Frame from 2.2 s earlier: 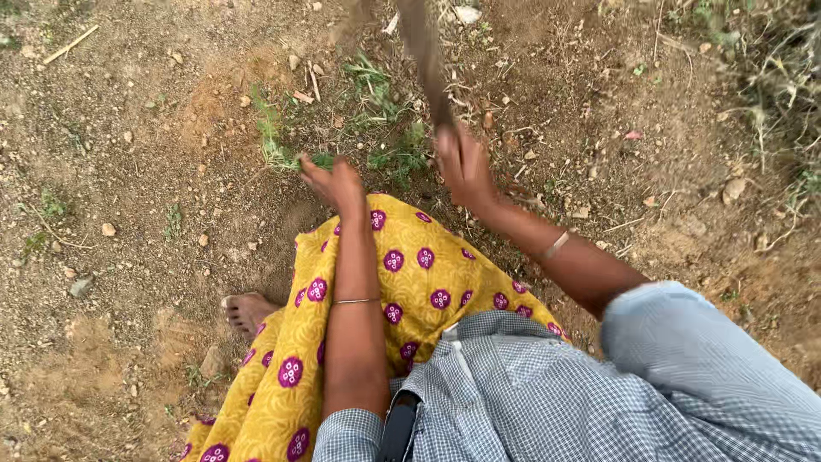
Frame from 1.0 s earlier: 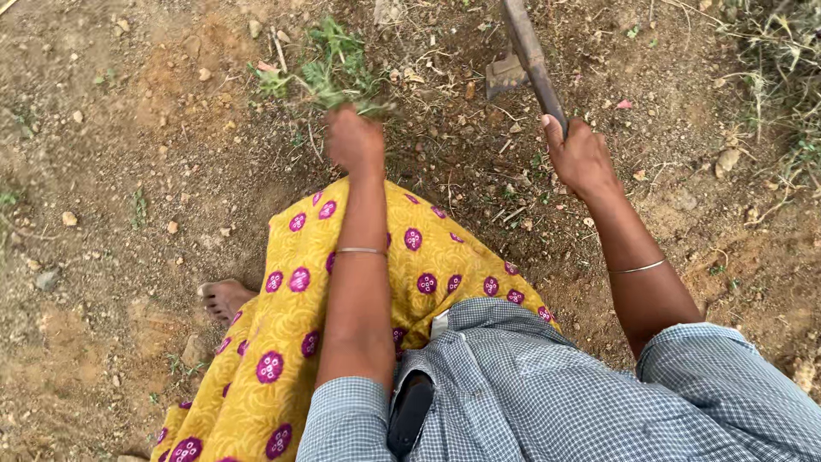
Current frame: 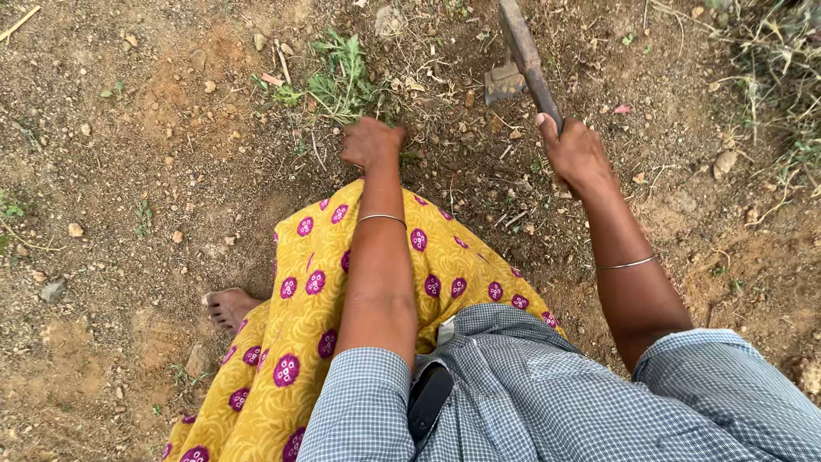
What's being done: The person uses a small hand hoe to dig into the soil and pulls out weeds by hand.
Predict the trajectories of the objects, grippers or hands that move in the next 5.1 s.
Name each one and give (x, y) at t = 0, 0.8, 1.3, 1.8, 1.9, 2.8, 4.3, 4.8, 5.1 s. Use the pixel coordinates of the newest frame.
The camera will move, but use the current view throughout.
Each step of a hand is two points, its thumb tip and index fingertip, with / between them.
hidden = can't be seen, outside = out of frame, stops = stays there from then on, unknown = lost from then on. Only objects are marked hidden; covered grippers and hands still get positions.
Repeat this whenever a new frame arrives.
small hand hoe with wooden handle: (527, 62) (467, 60) (459, 53) (469, 56) (471, 59) outside (292, 33) (335, 129) (311, 105)
bunch of green leafy weeds: (341, 77) (341, 77) (341, 77) (331, 96) (293, 91) (231, 128) (265, 186) (275, 204) (276, 209)
left hand: (403, 129)/(372, 142) (354, 92)/(331, 93) (380, 116)/(354, 34) (321, 100)/(316, 91) (292, 96)/(283, 91) (251, 148)/(221, 130) (295, 185)/(268, 191) (311, 206)/(296, 212) (314, 207)/(290, 212)
right hand: (543, 120)/(553, 141) (495, 86)/(517, 111) (490, 83)/(519, 115) (494, 87)/(523, 116) (496, 95)/(524, 115) (348, 18)/(357, 6) (312, 94)/(324, 100) (392, 172)/(409, 172) (374, 160)/(400, 171)

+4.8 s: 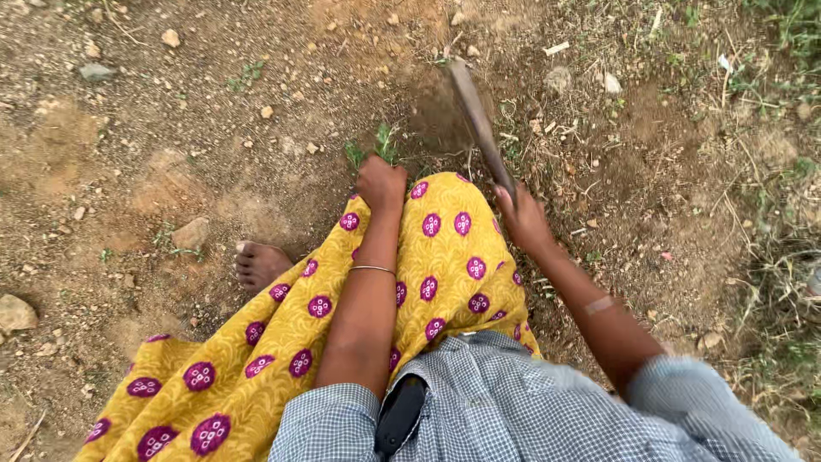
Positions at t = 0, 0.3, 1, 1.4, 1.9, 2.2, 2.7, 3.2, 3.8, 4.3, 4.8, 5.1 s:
small hand hoe with wooden handle: (478, 126) (491, 95) (491, 169) (439, 143) (504, 75) (484, 112) (555, 99) (562, 150) (609, 201) stops
bunch of green leafy weeds: (375, 148) (374, 151) (372, 156) (368, 152) (379, 143) (365, 141) (381, 130) (457, 145) (435, 139) (429, 128) (455, 128) (452, 127)
left hand: (397, 170)/(378, 166) (401, 172)/(376, 163) (397, 177)/(365, 166) (394, 173)/(362, 168) (395, 174)/(366, 149) (384, 165)/(357, 152) (396, 138)/(378, 130) (462, 138)/(457, 132) (440, 132)/(432, 123) (442, 128)/(426, 111) (468, 144)/(443, 116) (459, 149)/(438, 113)
right hand: (500, 189)/(502, 198) (509, 169)/(507, 192) (524, 223)/(528, 235) (490, 189)/(500, 178) (525, 147)/(516, 161) (511, 176)/(508, 179) (558, 166)/(542, 182) (570, 232)/(562, 239) (543, 157)/(566, 151) (450, 193)/(451, 161) (536, 158)/(553, 145) (486, 209)/(496, 190)

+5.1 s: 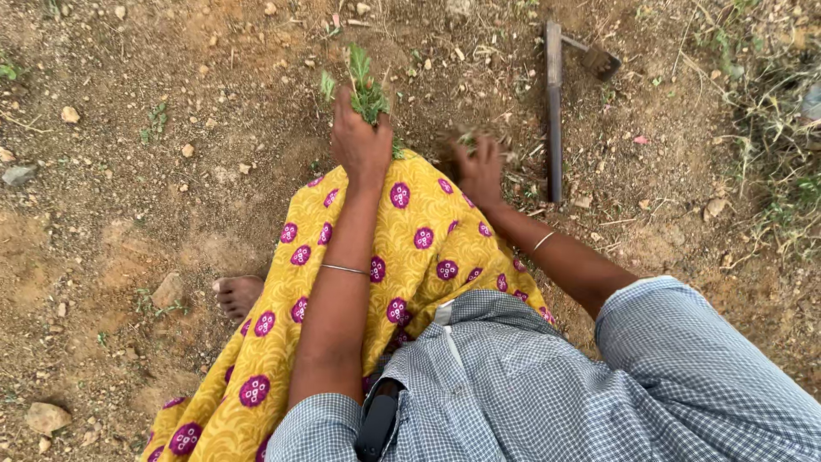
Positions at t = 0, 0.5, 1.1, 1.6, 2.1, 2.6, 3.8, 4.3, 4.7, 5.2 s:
bunch of green leafy weeds: (364, 95) (360, 93) (491, 116) (500, 158) (496, 159) (493, 159) (517, 193) (542, 207) (597, 201) outside
left hand: (381, 114)/(345, 86) (375, 114)/(353, 91) (493, 133)/(478, 105) (496, 179)/(492, 154) (492, 179)/(485, 159) (492, 179)/(480, 156) (513, 207)/(503, 207) (519, 172)/(506, 178) (519, 168)/(550, 188) (492, 175)/(478, 169)
right hand: (443, 162)/(447, 140) (432, 193)/(416, 166) (501, 188)/(496, 159) (566, 234)/(561, 209) (536, 198)/(536, 178) (503, 222)/(508, 196) (533, 239)/(535, 205) (518, 204)/(531, 182) (584, 202)/(583, 185) (612, 173)/(622, 159)

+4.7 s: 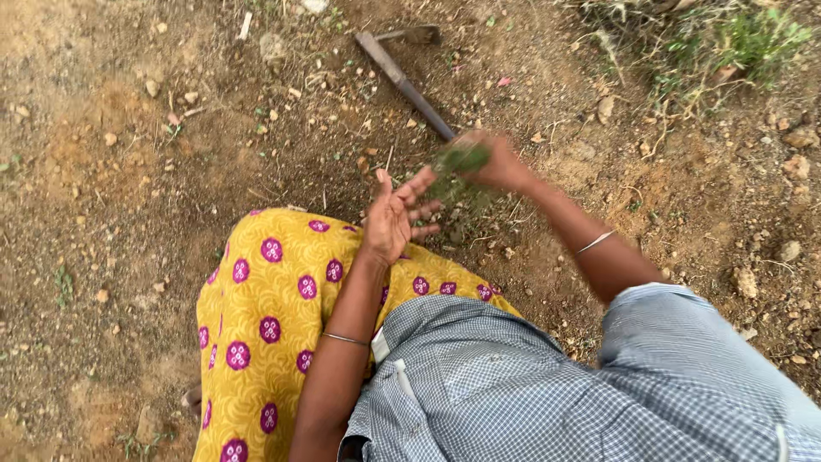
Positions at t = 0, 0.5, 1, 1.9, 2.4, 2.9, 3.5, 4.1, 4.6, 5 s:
bunch of green leafy weeds: (462, 167) (669, 78) stops
left hand: (375, 174)/(423, 173) (376, 183)/(368, 182) (370, 184)/(347, 190) (324, 193)/(307, 176) (327, 184)/(330, 179) (324, 185)/(326, 187) (335, 183)/(337, 181) (426, 207)/(420, 202) (419, 200)/(413, 197) (419, 201)/(413, 197)
right hand: (468, 167)/(459, 152) (482, 127)/(485, 110) (383, 195)/(377, 167) (339, 212)/(329, 202) (461, 212)/(457, 199) (612, 137)/(605, 125) (476, 194)/(480, 178) (467, 239)/(464, 210) (518, 171)/(516, 163) (516, 231)/(510, 215)

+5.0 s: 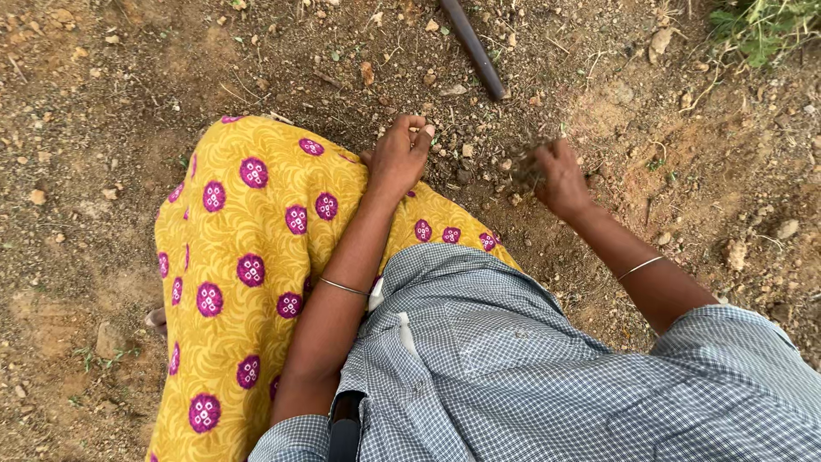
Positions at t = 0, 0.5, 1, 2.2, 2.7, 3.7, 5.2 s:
small hand hoe with wooden handle: (466, 33) (466, 33) (466, 33) (466, 33) (466, 33) (466, 33) outside
left hand: (431, 133)/(423, 127) (426, 133)/(420, 125) (440, 152)/(413, 143) (408, 115)/(388, 107) (346, 101)/(329, 98) (352, 119)/(337, 97) (360, 109)/(346, 92)
right hand: (530, 181)/(527, 161) (518, 141)/(503, 134) outside outside (456, 175)/(481, 130) (252, 102)/(258, 77) (476, 24)/(499, 18)

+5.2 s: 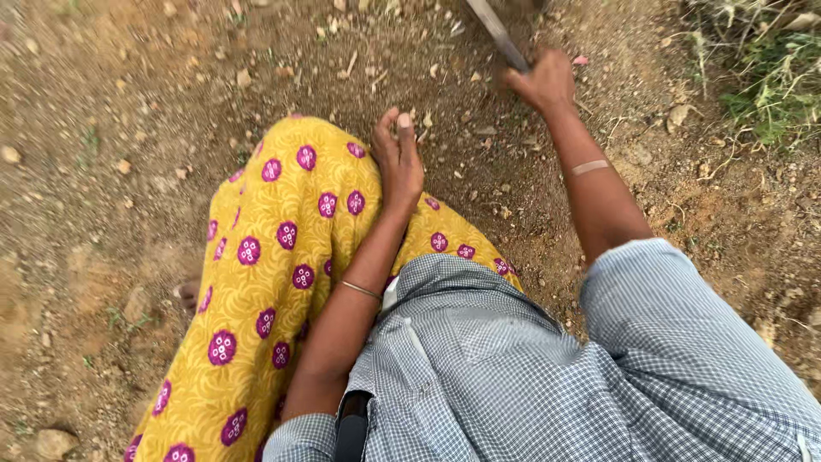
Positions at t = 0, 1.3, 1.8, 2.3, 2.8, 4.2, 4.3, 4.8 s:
small hand hoe with wooden handle: (498, 32) (651, 151) (670, 134) (685, 78) (627, 61) outside outside outside
left hand: (403, 122)/(393, 112) outside outside outside outside outside outside outside
right hand: (510, 77)/(531, 75) (593, 155)/(611, 145) (608, 163)/(628, 163) (626, 142)/(663, 130) (584, 134)/(619, 119) outside outside outside

